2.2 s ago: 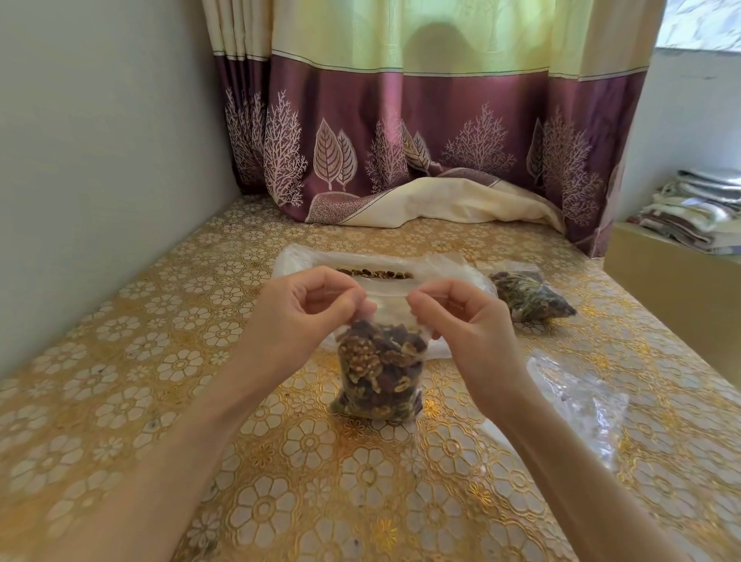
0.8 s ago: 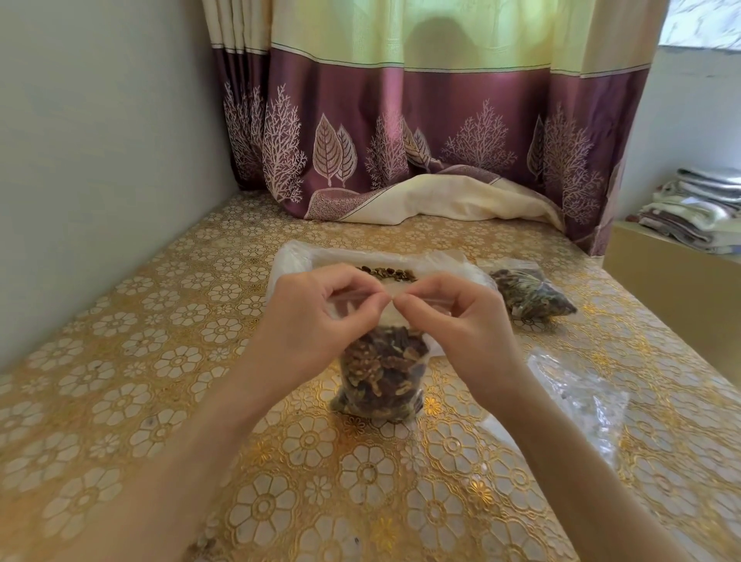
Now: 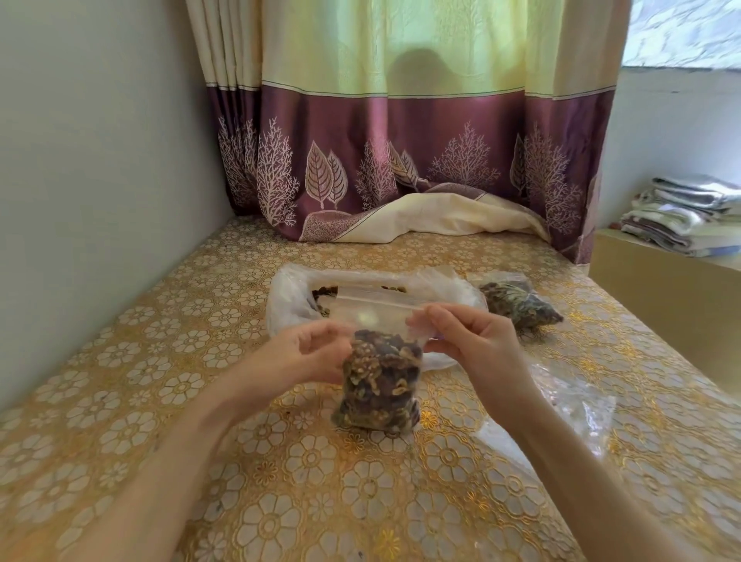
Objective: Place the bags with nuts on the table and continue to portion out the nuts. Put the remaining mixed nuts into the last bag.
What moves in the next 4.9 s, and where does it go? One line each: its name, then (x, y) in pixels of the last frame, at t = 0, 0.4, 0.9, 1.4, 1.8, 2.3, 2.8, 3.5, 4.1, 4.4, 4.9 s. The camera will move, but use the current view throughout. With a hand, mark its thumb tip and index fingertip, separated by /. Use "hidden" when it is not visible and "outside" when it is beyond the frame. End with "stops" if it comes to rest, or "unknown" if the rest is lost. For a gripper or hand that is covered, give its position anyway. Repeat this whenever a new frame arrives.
clear zip bag full of nuts: (379, 373) (375, 342) (442, 301) (570, 264) (557, 292) (571, 303) stops
clear zip bag, initially empty: (567, 415) (567, 415) (567, 415) (567, 415) (567, 415) (567, 415) (506, 409) (407, 325) (420, 341) (429, 343) (416, 348)
left hand: (369, 352)/(371, 347) (370, 344)/(371, 325) (353, 337)/(358, 299) (338, 355)/(340, 316) (336, 355)/(338, 319) (339, 358)/(337, 323) (341, 356)/(338, 322) (398, 356)/(394, 348) (403, 372)/(396, 347) (397, 362)/(397, 346) (412, 374)/(418, 361)
right hand: (431, 310)/(411, 313) (393, 333)/(399, 313) (424, 312)/(455, 272) (558, 270)/(594, 260) (545, 279)/(561, 278) (548, 326)/(546, 324) (521, 335)/(522, 348) (409, 336)/(406, 352) (411, 348)/(399, 364) (409, 356)/(393, 355) (395, 351)/(401, 376)

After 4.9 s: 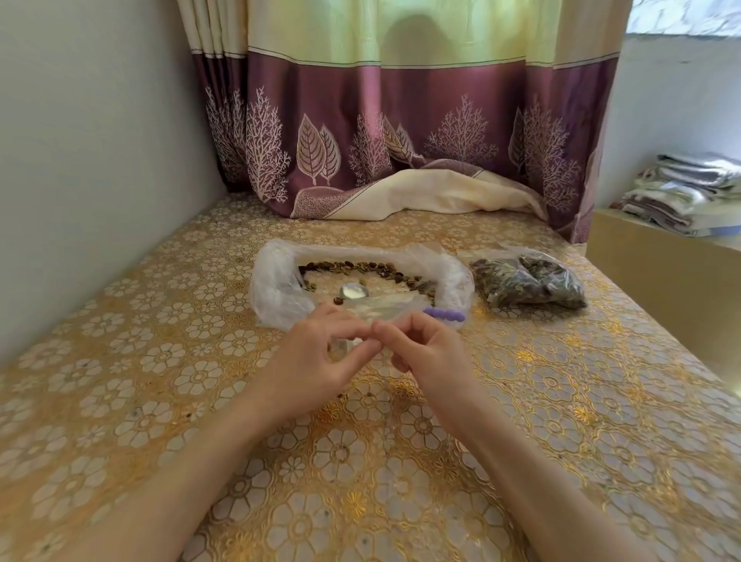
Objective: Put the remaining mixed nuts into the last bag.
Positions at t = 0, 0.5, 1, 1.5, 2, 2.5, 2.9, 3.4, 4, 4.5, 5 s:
clear zip bag, initially empty: (380, 313) (389, 315) (388, 312) (371, 305) (381, 283) (362, 305) (350, 312) (346, 299) (362, 318) (350, 308) (276, 278)
left hand: (386, 344)/(395, 332) (369, 334)/(380, 326) (373, 329)/(378, 338) (338, 290)/(342, 295) (340, 274)/(299, 228) (313, 283)/(318, 299) (309, 284)/(320, 312) (260, 257)/(270, 272) (380, 367)/(379, 280) (350, 326)/(354, 271) (281, 275)/(268, 247)
right hand: (371, 321)/(376, 346) (365, 330)/(360, 340) (368, 334)/(374, 347) (393, 326)/(404, 346) (431, 293)/(416, 307) (426, 299)/(432, 299) (399, 319)/(396, 280) (409, 313)/(410, 273) (380, 341)/(380, 307) (429, 303)/(426, 283) (442, 308)/(441, 312)

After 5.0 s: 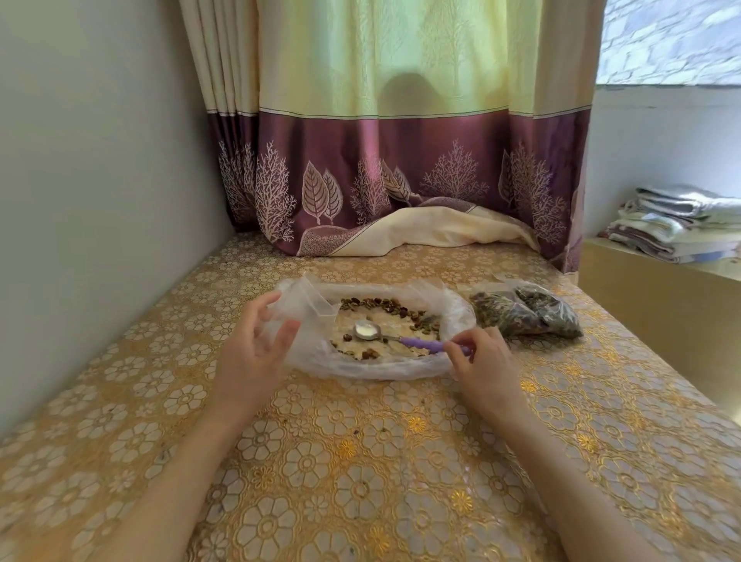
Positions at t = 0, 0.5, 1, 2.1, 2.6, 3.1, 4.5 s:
clear zip bag, initially empty: (301, 324) (294, 325) (287, 318) (289, 323) (282, 316) (252, 320) (254, 314)
metal spoon with purple handle: (408, 341) (429, 321) (426, 294) (384, 282) (326, 268) (375, 245) (341, 298)
left hand: (301, 318)/(286, 291) (297, 320)/(282, 295) (290, 314)/(275, 289) (297, 326)/(278, 302) (291, 315)/(280, 299) (241, 296)/(232, 289) (242, 292)/(234, 286)
right hand: (447, 341)/(446, 345) (468, 300)/(467, 311) (459, 274)/(449, 289) (425, 274)/(419, 280) (369, 249)/(359, 258) (424, 230)/(415, 243) (373, 299)/(362, 303)

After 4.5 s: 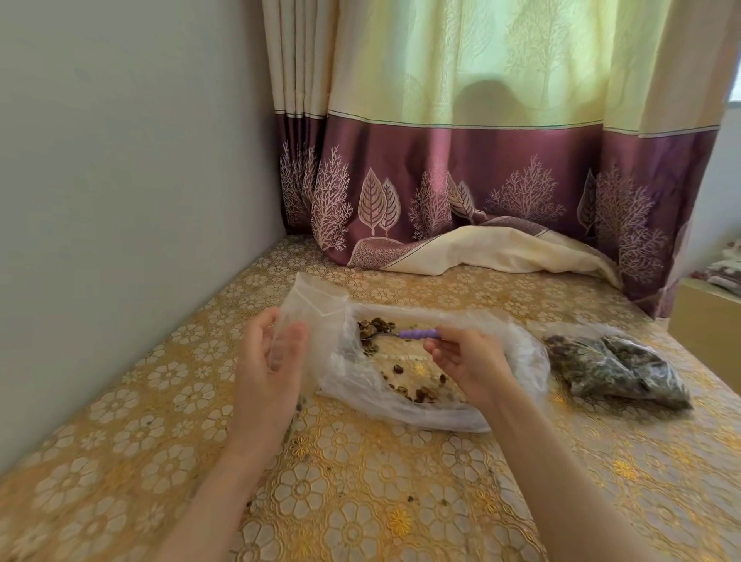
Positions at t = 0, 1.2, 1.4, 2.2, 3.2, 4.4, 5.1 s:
clear zip bag, initially empty: (308, 342) (308, 353) (309, 352) (319, 352) (329, 359) (311, 350) (313, 354)
metal spoon with purple handle: (405, 334) (380, 295) (406, 278) (486, 354) (446, 347) (426, 275) (438, 337)
left hand: (301, 319)/(288, 305) (308, 332)/(302, 312) (304, 329)/(302, 315) (317, 336)/(305, 316) (336, 345)/(314, 324) (299, 318)/(302, 319) (304, 320)/(305, 317)
right hand: (435, 333)/(423, 336) (430, 276)/(414, 274) (462, 260)/(448, 262) (515, 310)/(509, 314) (486, 322)/(474, 334) (487, 243)/(467, 263) (475, 314)/(459, 331)

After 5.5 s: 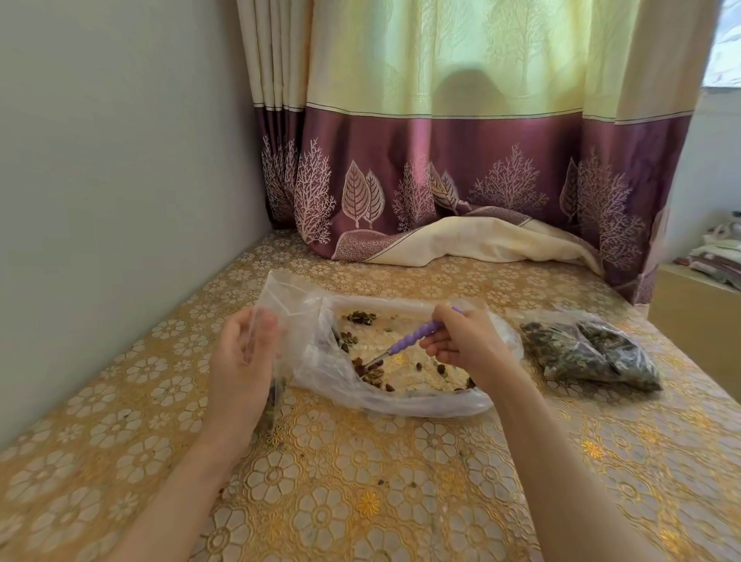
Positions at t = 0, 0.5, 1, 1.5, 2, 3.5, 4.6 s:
clear zip bag, initially empty: (285, 344) (301, 350) (302, 354) (292, 347) (282, 348) (305, 352) (282, 348)
metal spoon with purple handle: (399, 346) (426, 323) (396, 286) (358, 269) (443, 316) (438, 313) (385, 259)
left hand: (271, 311)/(274, 307) (302, 329)/(288, 309) (302, 325)/(298, 314) (275, 310)/(290, 310) (263, 308)/(277, 311) (305, 328)/(302, 318) (267, 307)/(280, 313)
right hand: (432, 323)/(415, 344) (472, 311)/(455, 318) (444, 257)/(425, 277) (411, 252)/(392, 250) (480, 277)/(466, 295) (483, 297)/(469, 305) (440, 235)/(418, 248)

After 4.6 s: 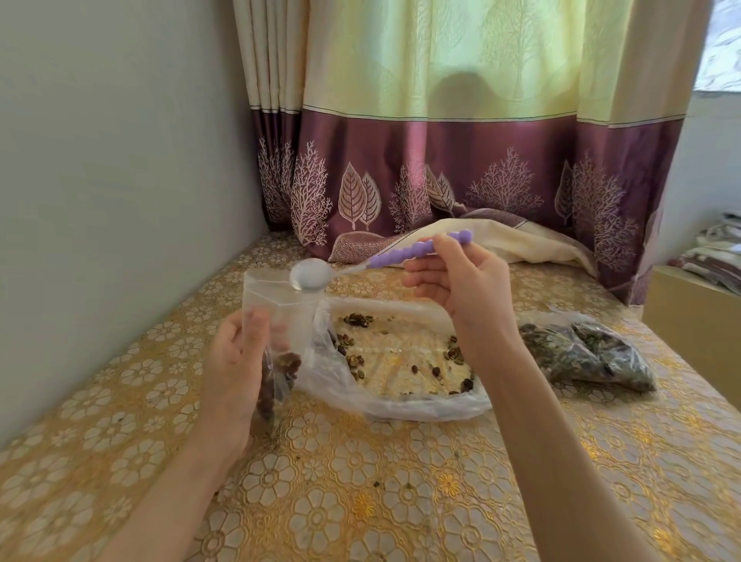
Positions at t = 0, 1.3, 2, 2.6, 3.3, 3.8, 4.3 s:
clear zip bag, initially empty: (278, 350) (279, 349) (281, 351) (295, 355) (281, 354) stops
metal spoon with purple handle: (380, 261) (385, 336) (392, 336) (399, 280) (382, 262) (412, 328) (376, 330)
left hand: (263, 309)/(276, 315) (263, 311)/(272, 313) (268, 315)/(272, 311) (288, 323)/(291, 322) (264, 313)/(279, 316) stops
right hand: (434, 237)/(413, 250) (419, 317)/(403, 328) (432, 334)/(415, 335) (450, 268)/(428, 277) (434, 252)/(417, 258) (446, 296)/(433, 309) (408, 307)/(395, 316)

